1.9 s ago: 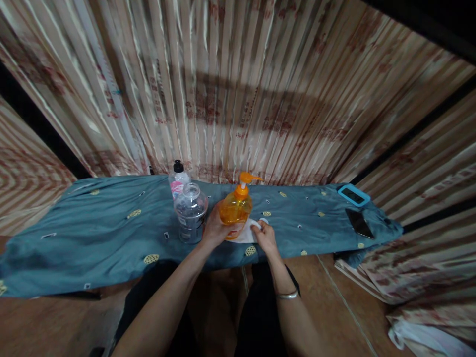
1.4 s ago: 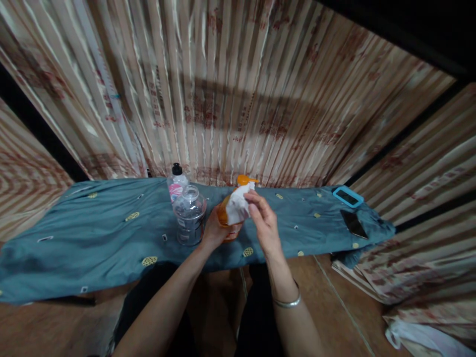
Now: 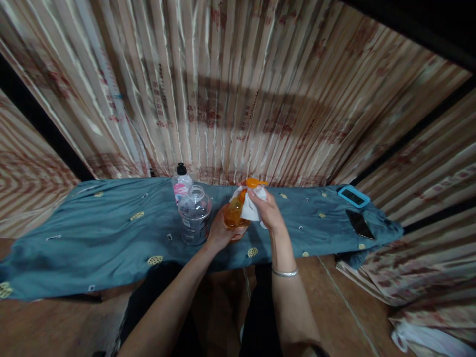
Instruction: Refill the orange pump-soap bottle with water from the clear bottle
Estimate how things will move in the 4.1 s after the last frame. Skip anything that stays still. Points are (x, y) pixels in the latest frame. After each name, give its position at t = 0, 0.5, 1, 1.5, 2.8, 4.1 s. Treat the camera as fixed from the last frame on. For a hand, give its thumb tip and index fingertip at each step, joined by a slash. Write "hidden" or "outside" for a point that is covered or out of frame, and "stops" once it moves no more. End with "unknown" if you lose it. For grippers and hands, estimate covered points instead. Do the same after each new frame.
orange pump-soap bottle: (239, 208) (238, 210) hidden hidden (248, 212) (263, 220)
white tissue: (251, 204) (250, 205) (249, 214) (241, 219) (226, 219) (229, 234)
right hand: (247, 191)/(243, 188) (248, 186)/(240, 191) (238, 227)/(244, 204) (230, 235)/(225, 214) (239, 223)/(246, 207) (267, 218)/(270, 211)

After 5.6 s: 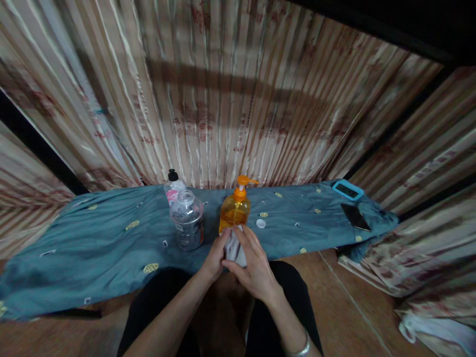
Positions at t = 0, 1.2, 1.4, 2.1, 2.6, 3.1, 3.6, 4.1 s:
white tissue: (235, 247) (248, 221) (248, 223) (247, 230) (284, 238) (276, 207) stops
left hand: (231, 227)/(239, 230) (239, 225)/(227, 206) (238, 224)/(223, 202) (242, 227)/(225, 203) (240, 227)/(223, 204) (242, 227)/(223, 204) (242, 233)/(220, 204) (237, 237)/(221, 210)
right hand: (229, 258)/(235, 228) (243, 203)/(239, 207) unknown

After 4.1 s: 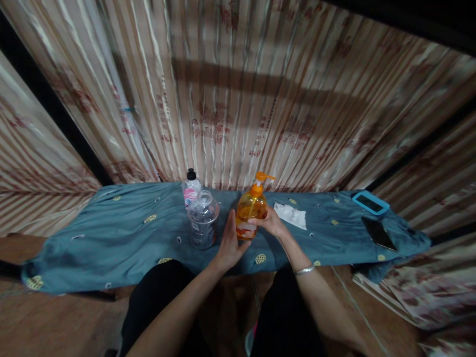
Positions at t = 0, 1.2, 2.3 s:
white tissue: (290, 215) (288, 213) (252, 251)
left hand: (249, 241)/(234, 212) (245, 239)/(236, 216) (250, 245)/(248, 237)
right hand: (247, 221)/(248, 206) (291, 220)/(289, 221) (262, 245)/(254, 240)

